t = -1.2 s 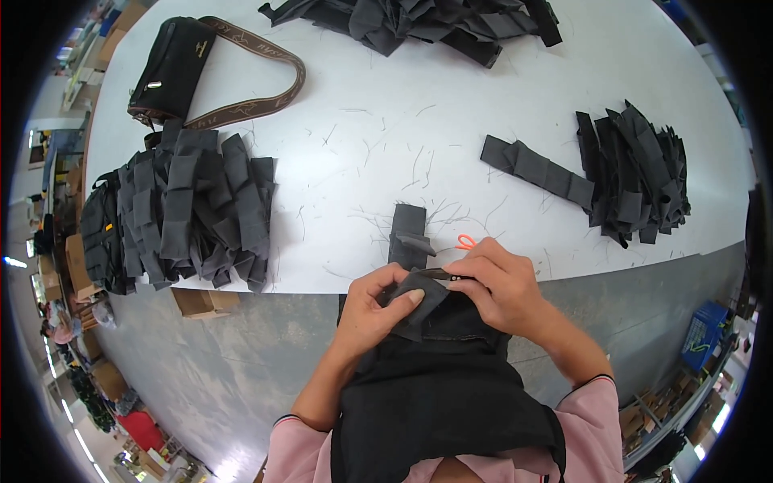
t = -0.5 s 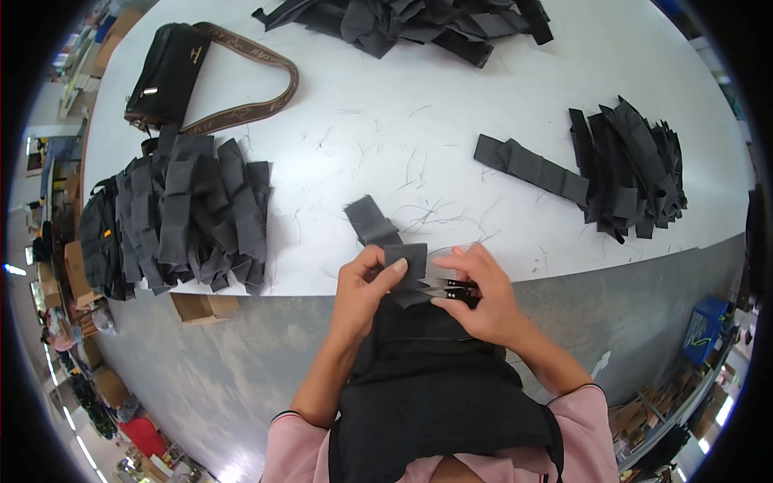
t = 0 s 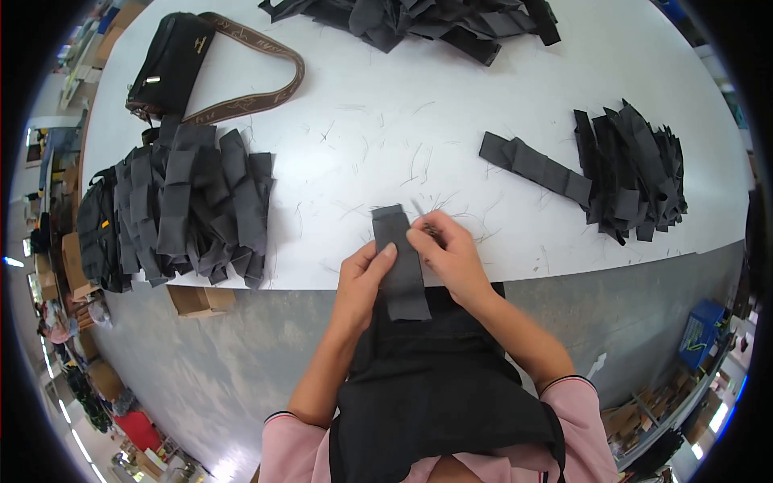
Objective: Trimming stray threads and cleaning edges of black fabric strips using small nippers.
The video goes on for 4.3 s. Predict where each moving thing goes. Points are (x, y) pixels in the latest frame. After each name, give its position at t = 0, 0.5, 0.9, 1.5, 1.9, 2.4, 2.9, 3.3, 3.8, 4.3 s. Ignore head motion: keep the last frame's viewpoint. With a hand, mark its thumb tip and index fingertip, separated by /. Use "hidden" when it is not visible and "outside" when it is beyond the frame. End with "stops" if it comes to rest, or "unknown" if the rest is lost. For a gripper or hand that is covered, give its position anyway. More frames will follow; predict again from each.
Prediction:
black fabric strip: (400, 261) (399, 262) (403, 265) (404, 269) (406, 268) (405, 267) (415, 273) (420, 275) stops
thread nippers with orange cord: (429, 227) (455, 279) (448, 281) (450, 279) (462, 272) (432, 289) (452, 281) (436, 293) (454, 298) (447, 297)
left hand: (390, 245)/(402, 245) (388, 235)/(395, 248) (392, 237)/(402, 251) (398, 244)/(407, 250) (397, 243)/(405, 257) (395, 240)/(404, 244) (405, 246)/(413, 252) (410, 246)/(417, 252) (414, 248)/(421, 250) (417, 250)/(425, 253)
right hand: (412, 233)/(418, 233) (445, 286)/(450, 266) (447, 291)/(448, 272) (449, 288)/(451, 270) (450, 287)/(449, 275) (448, 292)/(444, 280) (442, 298)/(448, 286) (449, 299)/(451, 292) (452, 306)/(464, 290) (446, 303)/(458, 293)

